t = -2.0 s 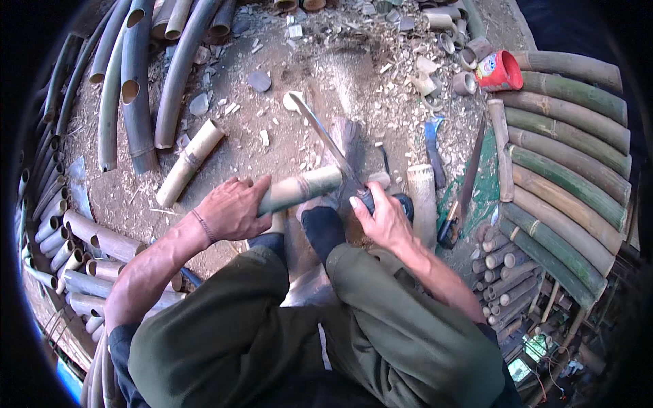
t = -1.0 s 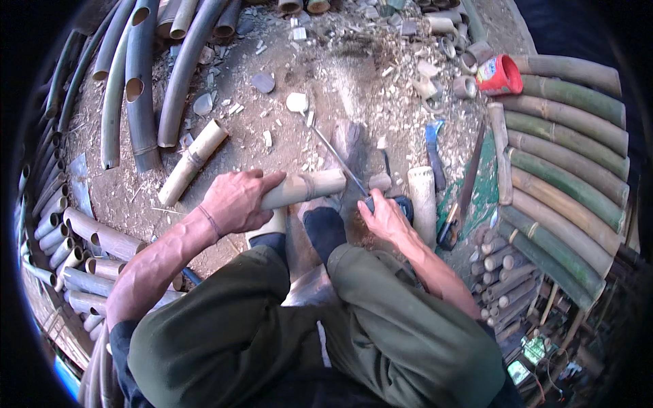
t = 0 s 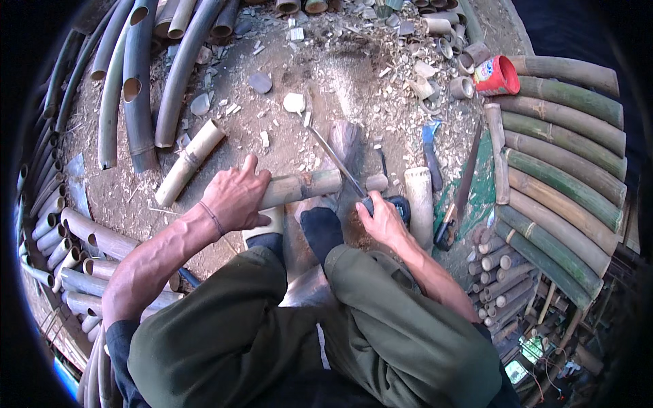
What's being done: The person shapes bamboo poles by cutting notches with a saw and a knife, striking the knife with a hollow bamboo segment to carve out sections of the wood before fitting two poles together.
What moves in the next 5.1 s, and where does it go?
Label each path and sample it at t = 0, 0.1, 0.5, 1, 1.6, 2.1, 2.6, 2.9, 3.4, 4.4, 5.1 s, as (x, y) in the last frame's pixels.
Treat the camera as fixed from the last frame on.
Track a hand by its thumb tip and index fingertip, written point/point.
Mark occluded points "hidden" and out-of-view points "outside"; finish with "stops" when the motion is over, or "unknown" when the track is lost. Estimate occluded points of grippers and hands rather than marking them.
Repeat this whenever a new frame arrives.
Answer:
short green and tan bamboo segment: (293, 188) (292, 187) (290, 186) (294, 186) (294, 188) (292, 238) (326, 232) (328, 226) (328, 222) (335, 225) (333, 224)
machete with dark handle: (338, 163) (337, 151) (334, 148) (384, 128) (341, 160) (385, 149) (343, 174) (317, 240) (324, 214) (338, 191) (327, 219)
left hand: (263, 212)/(257, 179) (271, 209)/(257, 180) (271, 208)/(262, 181) (267, 207)/(277, 176) (258, 209)/(276, 173) (304, 214)/(308, 213) (308, 221)/(338, 233) (306, 226)/(334, 233) (302, 222)/(336, 232) (309, 226)/(342, 237) (304, 223)/(339, 236)
right hand: (358, 203)/(367, 195) (357, 201)/(366, 188) (356, 198)/(365, 185) (359, 205)/(367, 189) (356, 198)/(367, 200) (374, 204)/(375, 202) (368, 229)/(377, 214) (357, 243)/(365, 232) (357, 241)/(367, 232) (365, 233)/(374, 228) (358, 235)/(366, 227)

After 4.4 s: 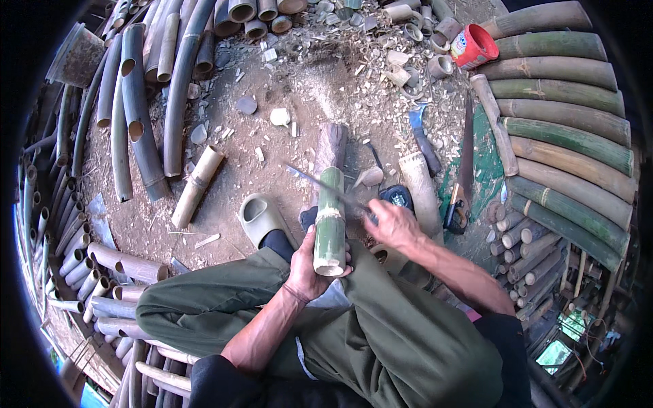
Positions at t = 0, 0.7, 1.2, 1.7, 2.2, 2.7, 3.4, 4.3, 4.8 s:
short green and tan bamboo segment: (331, 221) (330, 222) (330, 223) (328, 221) (327, 221) (330, 219) (324, 218) (328, 216) (219, 115)
machete with dark handle: (329, 190) (324, 218) (323, 222) (321, 221) (322, 217) (308, 221) (294, 266) (339, 159) (373, 179)
left hand: (306, 226)/(339, 232) (302, 224)/(337, 232) (303, 223)/(337, 232) (302, 220)/(337, 229) (303, 221)/(336, 229) (305, 221)/(336, 227) (301, 217)/(325, 220) (308, 213)/(330, 213) (222, 133)/(198, 120)
right hand: (361, 225)/(369, 219) (356, 229)/(363, 220) (358, 232)/(363, 224) (354, 232)/(360, 222) (353, 236)/(360, 225) (351, 243)/(356, 228) (350, 239)/(357, 229) (365, 212)/(373, 206) (378, 224)/(381, 223)

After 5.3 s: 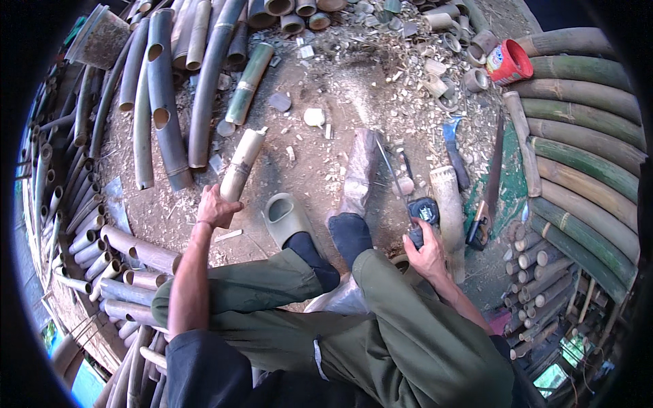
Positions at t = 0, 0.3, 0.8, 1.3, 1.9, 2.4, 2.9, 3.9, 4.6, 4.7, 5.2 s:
short green and tan bamboo segment with rough node: (240, 168) (307, 198) (311, 186) (315, 186) (314, 187) (316, 192) (312, 190) (315, 192) stops
machete with dark handle: (397, 186) (378, 167) (347, 153) (352, 167) (369, 116) (359, 169) (357, 138) (379, 120) (371, 135) (398, 141) (365, 174)
left hand: (238, 210)/(220, 191) (282, 233)/(279, 199) (293, 204)/(270, 185) (294, 204)/(274, 181) (291, 208)/(277, 182) (288, 220)/(284, 190) (281, 208)/(280, 188) (288, 216)/(285, 184) (284, 208)/(283, 187) (284, 207)/(284, 185) (288, 207)/(292, 171)
right hand: (405, 238)/(415, 218) (396, 220)/(405, 203) (376, 211)/(386, 194) (379, 207)/(389, 195) (379, 198)/(389, 183) (379, 208)/(389, 200) (379, 202)/(387, 189) (383, 207)/(392, 191) (385, 207)/(394, 192) (383, 209)/(393, 197) (382, 208)/(393, 201)

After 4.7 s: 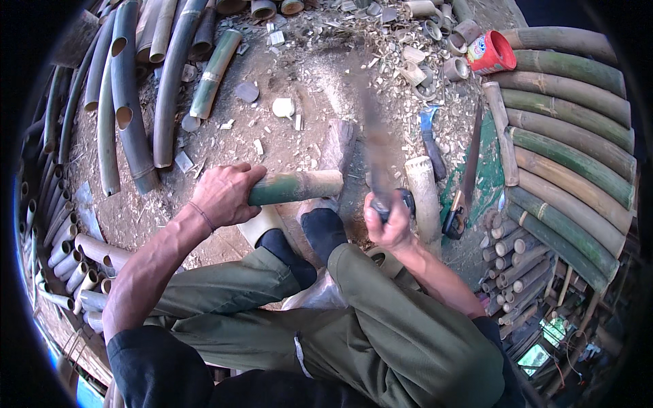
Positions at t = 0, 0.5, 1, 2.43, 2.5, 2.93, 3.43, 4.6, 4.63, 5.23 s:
short green and tan bamboo segment with rough node: (290, 187) (289, 192) (289, 188) (289, 190) (290, 189) (288, 188) (292, 187) (332, 224) (330, 224) (284, 161)
machete with dark handle: (372, 133) (337, 166) (346, 171) (342, 164) (337, 159) (333, 146) (379, 113) (317, 203) (329, 188) (414, 173)
left hand: (254, 206)/(253, 183) (258, 206)/(260, 168) (265, 212)/(257, 187) (260, 218)/(259, 182) (261, 216)/(260, 181) (260, 211)/(260, 184) (255, 208)/(267, 174) (310, 227)/(339, 231) (310, 226)/(341, 231) (302, 183)/(283, 152)
right hand: (358, 205)/(367, 191) (356, 201)/(368, 193) (358, 207)/(368, 194) (361, 204)/(372, 198) (360, 203)/(369, 193) (359, 206)/(368, 193) (365, 206)/(374, 187) (355, 227)/(364, 220) (357, 221)/(366, 215) (403, 218)/(399, 219)

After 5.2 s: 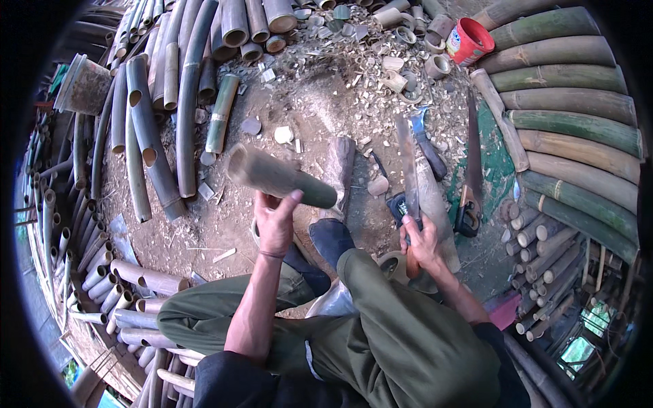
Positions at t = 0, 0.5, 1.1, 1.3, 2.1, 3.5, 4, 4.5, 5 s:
short green and tan bamboo segment with rough node: (281, 177) (307, 213) (309, 208) (313, 204) (310, 206) (300, 199) (298, 203) (299, 199) (299, 206)
machete with dark handle: (409, 173) (334, 187) (312, 162) (339, 169) (302, 140) (338, 171) (327, 146) (344, 160) (345, 183)
left hand: (297, 193)/(281, 171) (321, 231)/(288, 203) (318, 229)/(286, 202) (320, 224)/(288, 197) (318, 226)/(286, 201) (282, 216)/(262, 216) (282, 221)/(263, 216) (275, 221)/(266, 201) (276, 227)/(266, 205)
right hand: (404, 218)/(403, 220) (364, 243)/(372, 223) (344, 234)/(350, 218) (353, 232)/(362, 216) (337, 229)/(350, 209) (363, 208)/(372, 198) (349, 207)/(359, 191) (362, 212)/(371, 195) (364, 212)/(377, 204)

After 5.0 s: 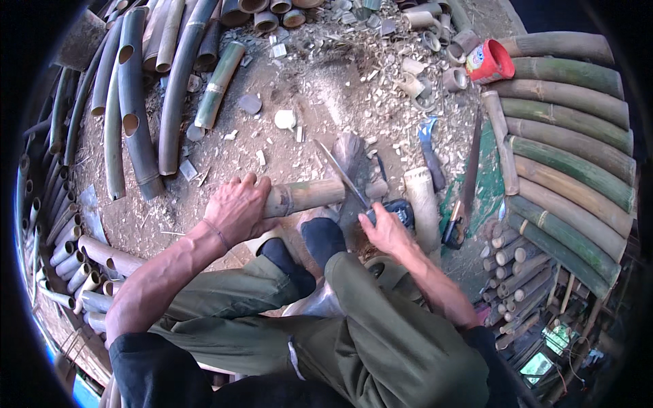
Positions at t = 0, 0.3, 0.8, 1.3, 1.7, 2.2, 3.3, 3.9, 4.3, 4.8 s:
short green and tan bamboo segment with rough node: (296, 197) (296, 191) (294, 190) (298, 189) (298, 191) (298, 193) (301, 193) (300, 193) (303, 193) (309, 194)
machete with dark handle: (344, 175) (337, 154) (355, 123) (350, 176) (347, 178) (349, 135) (346, 164) (388, 137) (387, 157) (348, 172)
left hand: (269, 218)/(259, 192) (267, 213)/(260, 190) (263, 215)/(264, 188) (259, 207)/(275, 174) (259, 207)/(277, 175) (267, 216)/(270, 183) (273, 214)/(274, 179) (275, 218)/(277, 182) (274, 213)/(288, 178) (277, 207)/(301, 176)

